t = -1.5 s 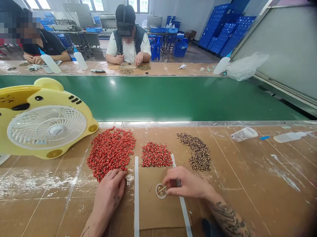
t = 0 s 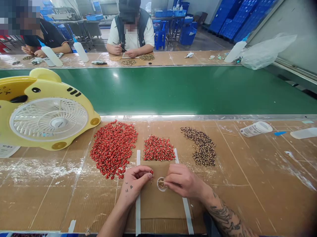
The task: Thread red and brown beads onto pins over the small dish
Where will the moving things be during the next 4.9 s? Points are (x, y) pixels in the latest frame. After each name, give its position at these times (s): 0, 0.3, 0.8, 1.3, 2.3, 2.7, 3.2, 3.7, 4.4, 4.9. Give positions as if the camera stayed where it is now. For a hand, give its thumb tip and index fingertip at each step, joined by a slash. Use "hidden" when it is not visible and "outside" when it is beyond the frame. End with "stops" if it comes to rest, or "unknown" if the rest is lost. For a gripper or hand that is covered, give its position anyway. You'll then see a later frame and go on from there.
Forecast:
thin wooden stick: (162, 182) (165, 182) (161, 173) (163, 184) stops
small brown metal bead: hidden hidden hidden hidden (172, 162) (156, 174) (155, 175) (156, 175) (156, 171) hidden
left hand: (152, 174)/(152, 172) (153, 175)/(154, 172) (155, 176)/(156, 174) (155, 176)/(155, 173) (153, 175)/(154, 173) (153, 176)/(155, 174) (152, 176)/(155, 176) (152, 176)/(155, 177) (153, 172)/(156, 174) (134, 161)/(139, 159)
right hand: (166, 182)/(167, 186) (170, 180)/(172, 186) (167, 172)/(168, 177) (168, 179)/(173, 183) (174, 162)/(171, 163) (158, 174)/(157, 178) (158, 174)/(157, 179) (157, 175)/(154, 178) (159, 171)/(156, 172) (170, 175)/(168, 173)

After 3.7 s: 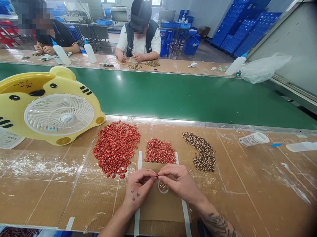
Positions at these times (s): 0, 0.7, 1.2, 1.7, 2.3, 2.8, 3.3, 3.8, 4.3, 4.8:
thin wooden stick: (163, 186) (163, 186) (163, 186) (164, 186) (163, 186) (163, 184) (163, 177) (162, 176) (161, 176) (164, 185)
red bead: hidden hidden hidden hidden (146, 172) (152, 176) (155, 179) stops
left hand: (155, 177)/(157, 178) (155, 173)/(158, 175) (137, 161)/(141, 160) (130, 167)/(133, 171) (144, 172)/(146, 173) (152, 179)/(153, 175) (155, 180)/(157, 178) stops
right hand: (159, 176)/(157, 179) (162, 172)/(159, 174) (172, 177)/(170, 175) (168, 185)/(168, 188) (166, 185)/(168, 190) (167, 185)/(168, 189) (169, 176)/(169, 181) (168, 176)/(168, 180) (166, 175)/(167, 181) (167, 183)/(169, 188)

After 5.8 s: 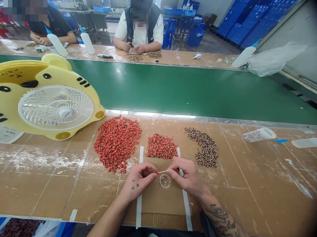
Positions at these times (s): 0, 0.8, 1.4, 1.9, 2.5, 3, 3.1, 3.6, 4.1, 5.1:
thin wooden stick: (163, 172) (165, 180) stops
small brown metal bead: hidden hidden (174, 165) (159, 173) (157, 173) (157, 175) (157, 175) (155, 170) hidden hidden
pile of brown metal beads: (205, 146) (205, 146) (205, 146) (205, 146) (205, 146) (205, 146) (205, 146) (205, 146) (205, 147) (211, 146)
left hand: (157, 174)/(157, 174) (158, 175)/(156, 176) (157, 173)/(155, 173) (157, 174)/(156, 175) (155, 174)/(157, 176) (154, 176)/(157, 181) (153, 178)/(156, 183) (152, 173)/(156, 176) (159, 149)/(163, 150) (156, 171)/(155, 161)
right hand: (168, 169)/(170, 175) (201, 153)/(196, 154) (175, 165)/(174, 167) (162, 173)/(161, 178) (159, 173)/(158, 178) (158, 175)/(157, 178) (158, 176)/(157, 179) (157, 173)/(156, 175) (188, 142)/(185, 127) (188, 156)/(186, 139)

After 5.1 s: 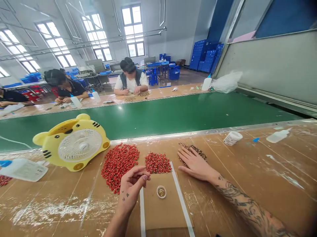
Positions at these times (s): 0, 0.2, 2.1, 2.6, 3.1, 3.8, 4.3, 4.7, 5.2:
red bead: hidden hidden hidden hidden hidden hidden (130, 181) (152, 188) (153, 188)
pile of brown metal beads: (194, 155) (190, 159) (190, 161) (192, 162) (192, 162) (190, 159) stops
left hand: (146, 174)/(145, 168) (146, 187)/(145, 179) unknown
right hand: (179, 168)/(176, 154) (182, 163)/(179, 150) (189, 161)/(188, 151) (201, 158)/(195, 155) (203, 158)/(200, 157) (170, 177)/(169, 180) (162, 189)/(163, 193) (163, 186)/(164, 190) (166, 184)/(167, 188)

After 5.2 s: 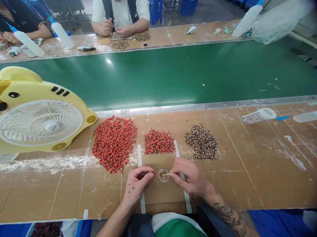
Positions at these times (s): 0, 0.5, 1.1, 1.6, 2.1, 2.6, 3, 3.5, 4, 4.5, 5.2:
small brown metal bead: hidden hidden hidden hidden hidden hidden hidden (170, 165) (157, 177) stops
left hand: (153, 173)/(154, 172) (156, 177)/(157, 177) (154, 175)/(155, 176) (155, 175)/(154, 174) (154, 175)/(154, 175) (153, 175)/(153, 175) (151, 176)/(151, 176) (154, 176)/(155, 177) (155, 179)/(158, 180) stops
right hand: (171, 175)/(172, 179) (169, 176)/(169, 179) (169, 171)/(170, 175) (192, 145)/(189, 146) (190, 148)/(189, 151) (193, 146)/(190, 146) (184, 138)/(183, 141) (172, 167)/(170, 168) (161, 178)/(158, 183) (159, 179)/(156, 182) (159, 176)/(157, 179)

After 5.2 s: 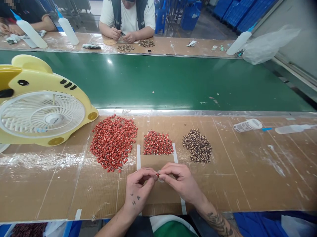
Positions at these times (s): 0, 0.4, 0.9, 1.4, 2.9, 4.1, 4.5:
left hand: (156, 176)/(158, 178) (154, 172)/(156, 173) (134, 157)/(138, 155) (128, 157)/(130, 158) (152, 176)/(150, 175) stops
right hand: (159, 175)/(158, 178) (158, 171)/(155, 174) (176, 170)/(173, 167) (168, 176)/(166, 179) (166, 174)/(167, 179) (169, 172)/(171, 180) (170, 168)/(174, 173)

